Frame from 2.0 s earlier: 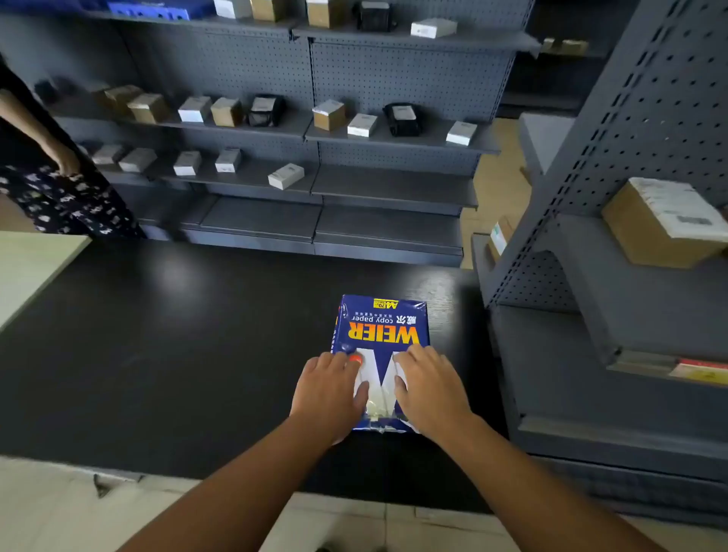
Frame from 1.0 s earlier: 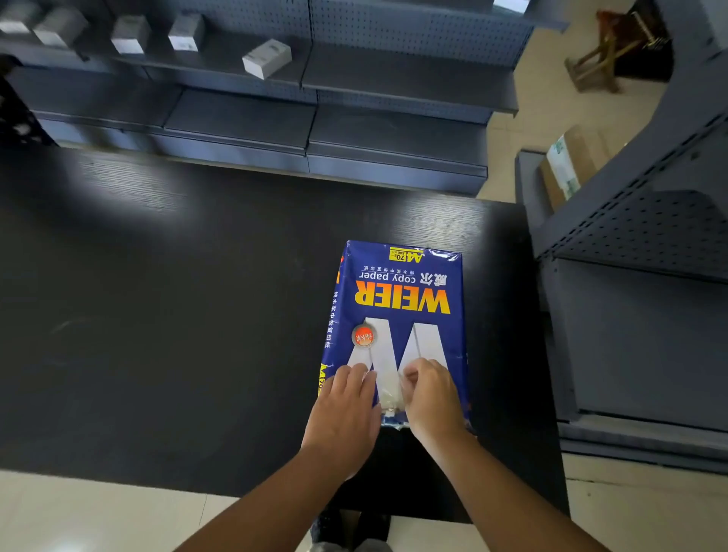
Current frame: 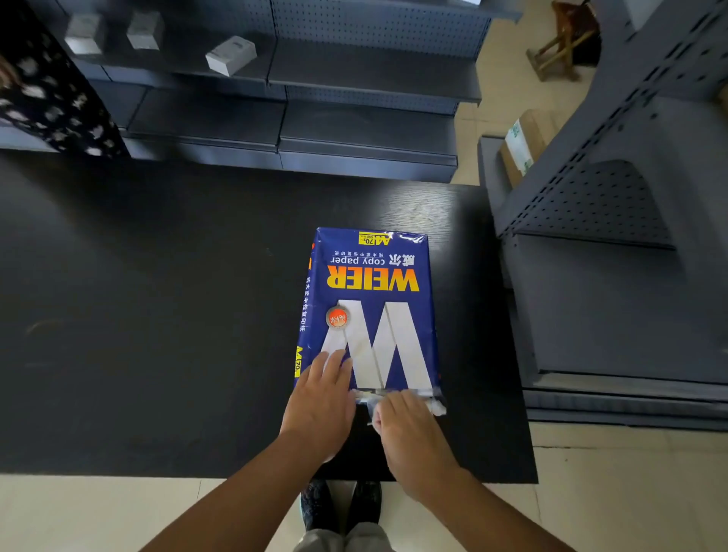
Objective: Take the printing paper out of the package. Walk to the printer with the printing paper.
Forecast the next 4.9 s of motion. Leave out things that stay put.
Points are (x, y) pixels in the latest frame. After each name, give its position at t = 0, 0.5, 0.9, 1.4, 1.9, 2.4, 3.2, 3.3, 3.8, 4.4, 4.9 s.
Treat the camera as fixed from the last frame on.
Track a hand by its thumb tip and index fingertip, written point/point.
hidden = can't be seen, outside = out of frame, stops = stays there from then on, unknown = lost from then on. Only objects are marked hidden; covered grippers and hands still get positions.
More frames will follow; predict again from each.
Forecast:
stack of white printing paper: hidden hidden hidden hidden hidden (371, 423) (372, 444) (369, 452) (359, 548) outside outside
left hand: (355, 394)/(350, 361) (358, 421)/(342, 375) (360, 424)/(343, 374) (359, 425)/(343, 375) (358, 422)/(342, 375) (318, 408)/(311, 404) (311, 451)/(296, 411) (308, 460)/(298, 420) outside/(276, 527) outside outside
right hand: (393, 450)/(391, 433) (386, 465)/(386, 476) (428, 400)/(428, 392) (425, 396)/(432, 392) (424, 394)/(428, 395) (431, 442)/(433, 400) (421, 446)/(432, 404) (421, 458)/(430, 414) outside/(432, 541) outside outside

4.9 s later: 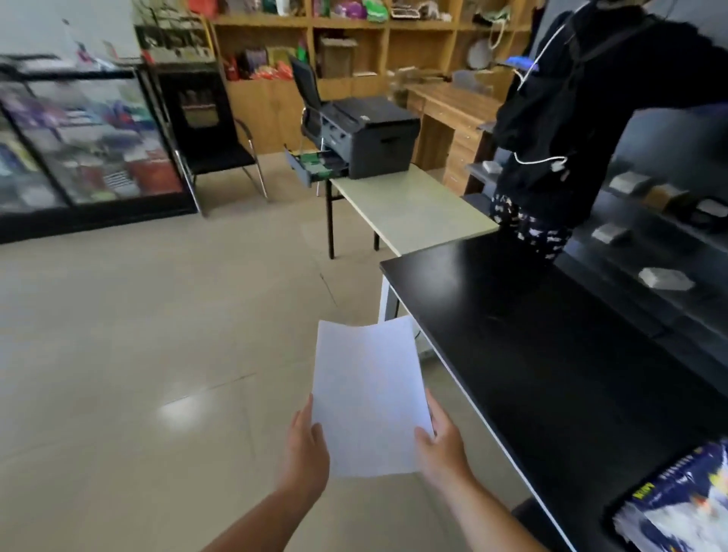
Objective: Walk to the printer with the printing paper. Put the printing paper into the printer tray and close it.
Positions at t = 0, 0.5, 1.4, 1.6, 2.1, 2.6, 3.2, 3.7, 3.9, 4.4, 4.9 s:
stack of white printing paper: (369, 397) (349, 369) (286, 260) (280, 239) (271, 195) (251, 173) (224, 144) (235, 128) (256, 130) (283, 136) (290, 140)
left hand: (315, 426)/(319, 391) (303, 405)/(300, 372) (250, 280)/(245, 265) (244, 255)/(241, 241) (242, 205)/(241, 193) (226, 179)/(224, 171) (200, 148)/(199, 141) (213, 132)/(214, 125) (234, 133)/(236, 129) (265, 134)/(271, 130) (276, 135)/(285, 134)
right hand: (426, 440)/(413, 392) (405, 392)/(392, 353) (329, 276)/(324, 254) (319, 255)/(315, 235) (305, 210)/(297, 194) (282, 186)/(277, 175) (252, 158)/(251, 149) (257, 143)/(258, 134) (273, 142)/(275, 133) (287, 150)/(298, 146) (286, 154)/(300, 153)

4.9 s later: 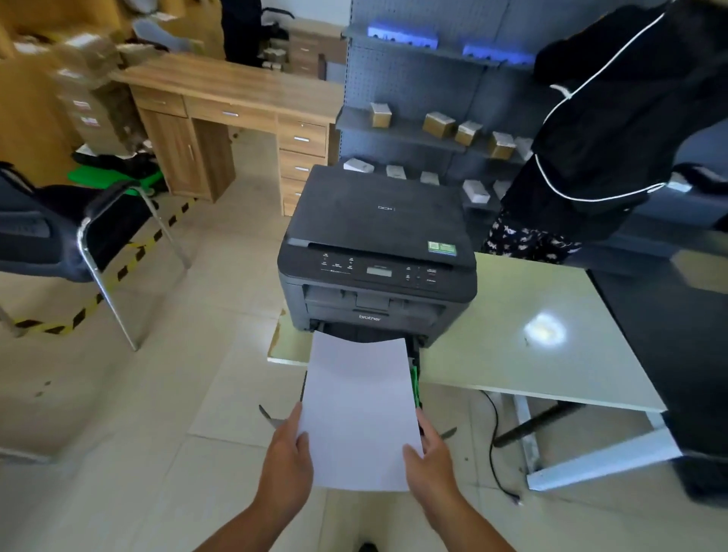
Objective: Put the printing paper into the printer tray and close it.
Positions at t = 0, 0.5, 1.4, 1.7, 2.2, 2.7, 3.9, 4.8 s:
stack of white printing paper: (359, 411) (370, 397) (369, 368) (368, 360) (366, 361) (366, 361) (370, 356) (367, 343)
printer paper tray: (414, 389) (414, 389) (414, 389) (414, 389) (414, 389) (414, 389) (367, 376) (365, 361)
left hand: (302, 433)/(301, 402) (319, 416)/(324, 391) (320, 387)/(335, 376) (318, 387)/(328, 376) (315, 378)/(314, 366) (324, 376)/(320, 363) (348, 440)/(348, 438) (347, 414)/(350, 401)
right hand: (410, 454)/(413, 413) (418, 435)/(415, 400) (409, 399)/(411, 377) (407, 383)/(411, 363) (406, 378)/(421, 365) (418, 392)/(414, 395) (372, 434)/(384, 441) (374, 429)/(374, 419)

